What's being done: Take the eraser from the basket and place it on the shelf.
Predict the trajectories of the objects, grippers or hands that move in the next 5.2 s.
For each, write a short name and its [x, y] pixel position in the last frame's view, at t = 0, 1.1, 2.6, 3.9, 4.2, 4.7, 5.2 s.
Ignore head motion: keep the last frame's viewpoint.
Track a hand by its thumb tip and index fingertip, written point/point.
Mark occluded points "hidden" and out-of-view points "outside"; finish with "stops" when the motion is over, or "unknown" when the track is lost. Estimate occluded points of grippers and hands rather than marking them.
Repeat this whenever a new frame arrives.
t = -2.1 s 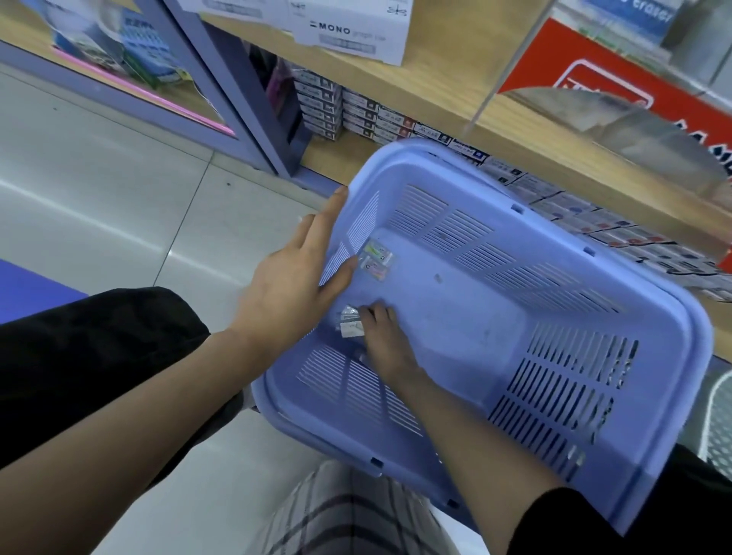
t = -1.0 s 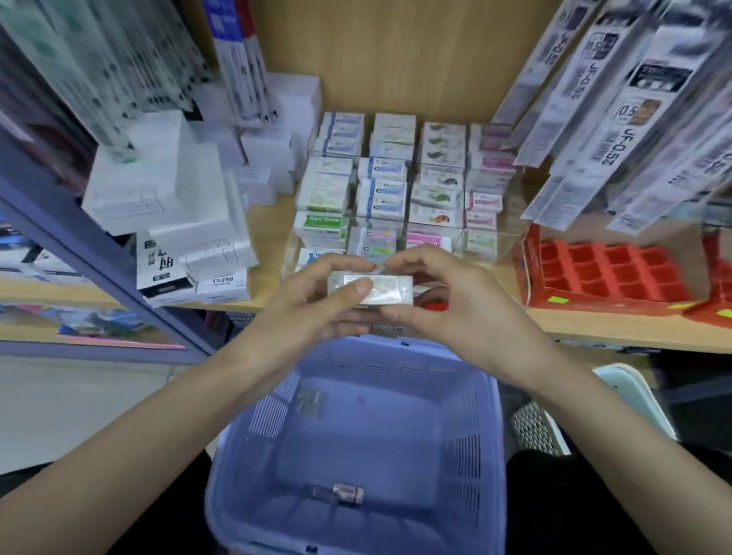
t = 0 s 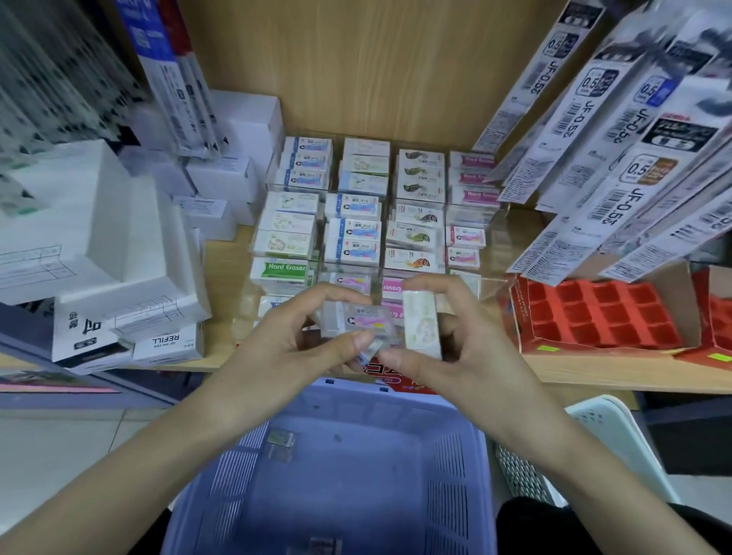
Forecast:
white eraser with green print: [421, 324] [445, 287] [383, 338] [310, 308] [334, 223] [309, 196] [295, 219]
clear eraser with pink label: [357, 320] [274, 304] [340, 346] [347, 281] stops
white eraser with blue print: [371, 349] [282, 324] [364, 384] [268, 305] [298, 221] [283, 200] [287, 209]
left hand: [371, 341]/[375, 306] [276, 320]/[283, 284] [377, 357]/[379, 335] [289, 327]/[285, 291] [272, 292]/[251, 240] [266, 295]/[240, 257] [268, 298]/[246, 259]
right hand: [374, 353]/[393, 288] [439, 302]/[451, 279] [376, 357]/[368, 312] [291, 330]/[286, 289] [316, 243]/[311, 209] [305, 206]/[301, 177] [299, 235]/[292, 205]

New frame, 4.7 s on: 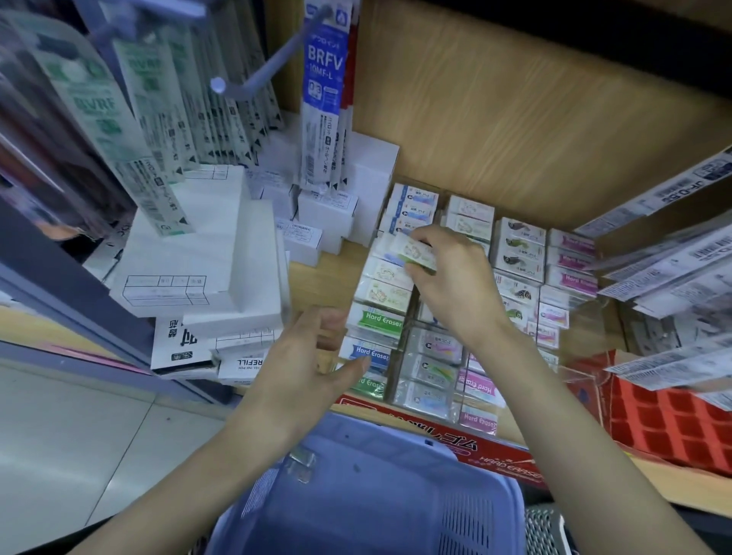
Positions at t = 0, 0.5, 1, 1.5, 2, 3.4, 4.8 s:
white eraser with green print: [414, 251] [398, 271] [416, 236] [391, 245] [399, 248] stops
white eraser with blue print: [387, 248] [388, 258] [389, 268] stops
clear eraser with green label: hidden hidden hidden hidden outside [346, 511] [473, 457]
small white and pink eraser: outside outside outside outside outside [362, 526] [531, 481]
left hand: [370, 352]/[353, 309] [370, 354]/[358, 311] [372, 352]/[357, 306] [370, 352]/[356, 309] [325, 481]/[320, 451] [300, 498]/[271, 442] [471, 474]/[454, 429]
right hand: [410, 261]/[410, 230] [399, 288]/[398, 257] [407, 248]/[411, 215] [394, 262]/[390, 247] [388, 547]/[384, 501] [356, 505]/[352, 508] [471, 471]/[489, 408]

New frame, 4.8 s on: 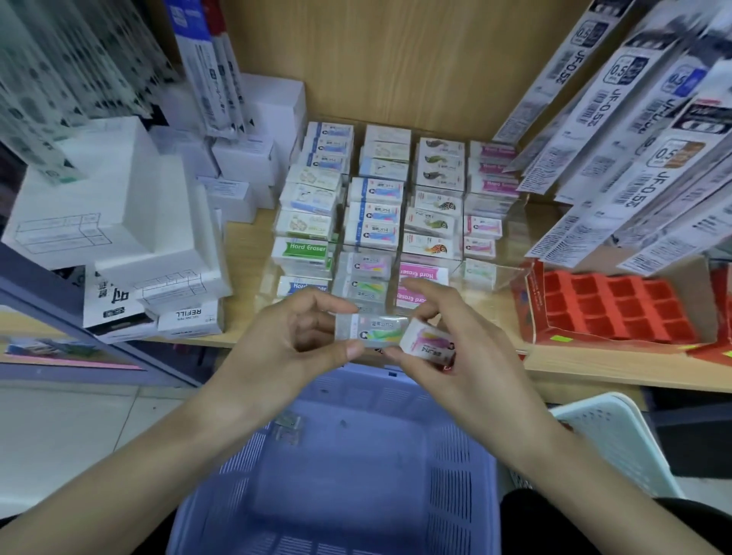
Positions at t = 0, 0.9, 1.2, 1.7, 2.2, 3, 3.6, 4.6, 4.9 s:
clear eraser with green label: [372, 330] [376, 278] [370, 265] stops
small white and pink eraser: [429, 342] [423, 289] [412, 275] [345, 345] [358, 304] [480, 233] [483, 241] stops
left hand: [379, 350]/[362, 316] [309, 336]/[284, 266] [305, 340]/[285, 267] [328, 317]/[343, 321] [349, 318]/[344, 294] [385, 336]/[367, 298] [249, 430]/[256, 402] [241, 444]/[220, 389] [265, 416]/[254, 394]
right hand: [380, 350]/[391, 290] [391, 292]/[393, 264] [386, 276]/[390, 246] [323, 346]/[321, 293] [364, 327]/[370, 295] [480, 244]/[488, 235] [334, 456]/[331, 440] [288, 443]/[301, 415] [288, 445]/[299, 403]

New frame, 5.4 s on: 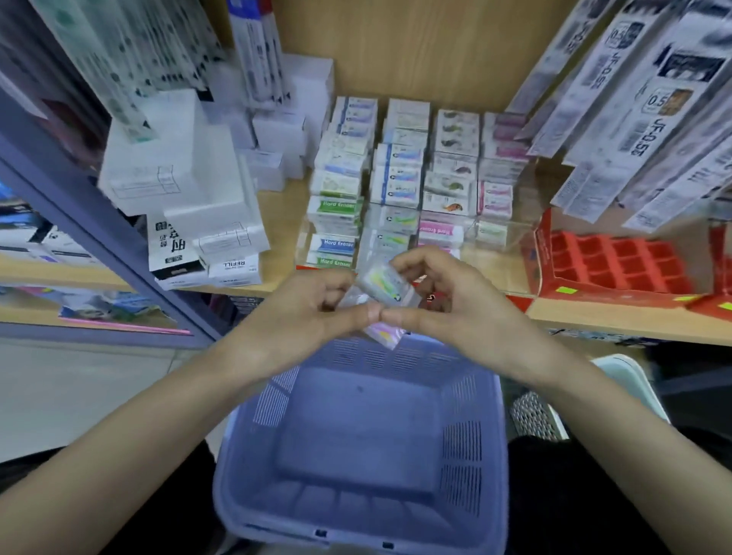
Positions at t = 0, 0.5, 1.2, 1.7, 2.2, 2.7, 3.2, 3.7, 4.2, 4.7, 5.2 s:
clear eraser with green label: [387, 286] [424, 256] [403, 235] [390, 240] stops
clear eraser with pink label: [375, 324] [344, 262] [341, 254] [349, 257] [376, 272] [384, 273] [384, 272] [388, 286] stops
left hand: [382, 313]/[391, 300] [350, 242]/[356, 240] [355, 254]/[351, 230] [359, 264]/[355, 233] [378, 268]/[366, 237] [389, 272]/[366, 217] [387, 265]/[374, 225] [308, 153]/[306, 153] [318, 155]/[319, 148] [320, 130]/[319, 113] [348, 195]/[338, 164]
right hand: [376, 316]/[380, 280] [421, 255]/[434, 231] [395, 247]/[406, 220] [390, 250]/[411, 225] [406, 250]/[408, 218] [418, 246]/[416, 236] [391, 260]/[407, 245] [366, 173]/[378, 157] [351, 157]/[362, 137] [425, 126]/[425, 105] [412, 162]/[419, 141]

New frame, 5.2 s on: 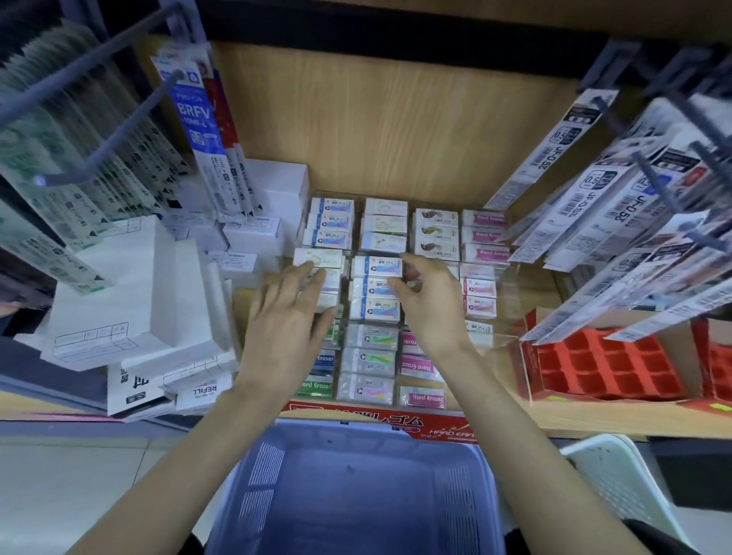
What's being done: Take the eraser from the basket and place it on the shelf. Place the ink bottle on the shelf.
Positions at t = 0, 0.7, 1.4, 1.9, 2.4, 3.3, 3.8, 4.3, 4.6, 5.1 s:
left hand: [327, 312]/[315, 277] [374, 354]/[382, 324] [374, 346]/[383, 326] [375, 350]/[381, 332] [383, 346]/[390, 326] [390, 361]/[400, 350] [382, 359]/[395, 350] [363, 397]/[363, 376] [381, 407]/[379, 383] [516, 527]/[505, 490]
right hand: [392, 274]/[399, 248] [457, 311]/[448, 284] [422, 336]/[412, 317] [417, 330]/[416, 313] [432, 309]/[448, 280] [433, 291]/[429, 278] [431, 310]/[428, 306] [437, 402]/[440, 373] [445, 419]/[441, 389] [644, 521]/[617, 497]

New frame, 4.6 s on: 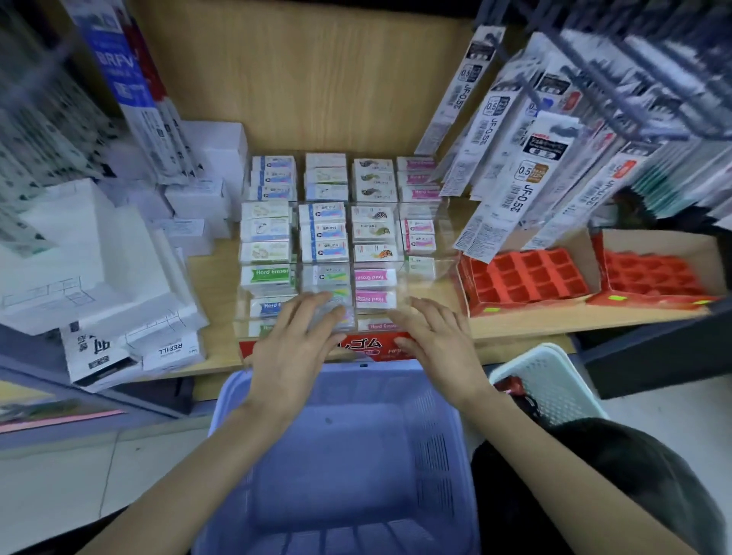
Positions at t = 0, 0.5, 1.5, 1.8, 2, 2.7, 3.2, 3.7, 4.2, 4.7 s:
small pale green perforated basket: [543, 389] [543, 389] [557, 432] [562, 428] [559, 430] [567, 431] stops
small black ink bottle: hidden hidden hidden hidden [508, 429] [573, 378] [657, 256] [589, 250] [594, 243] hidden
left hand: [340, 331]/[337, 316] [461, 403]/[452, 382] [515, 402]/[506, 362] [522, 397]/[513, 359] [507, 392]/[510, 362] [577, 391]/[584, 378] [599, 310]/[594, 275] [560, 301]/[554, 286] [529, 420]/[537, 396] [513, 430]/[504, 412]
right hand: [398, 337]/[393, 316] [555, 377]/[537, 368] [621, 457]/[662, 459] [545, 433]/[551, 424] [512, 432]/[522, 418] [602, 379]/[606, 369] [682, 260]/[693, 245] [610, 251]/[609, 229] [564, 442]/[560, 442] [537, 441]/[547, 443]

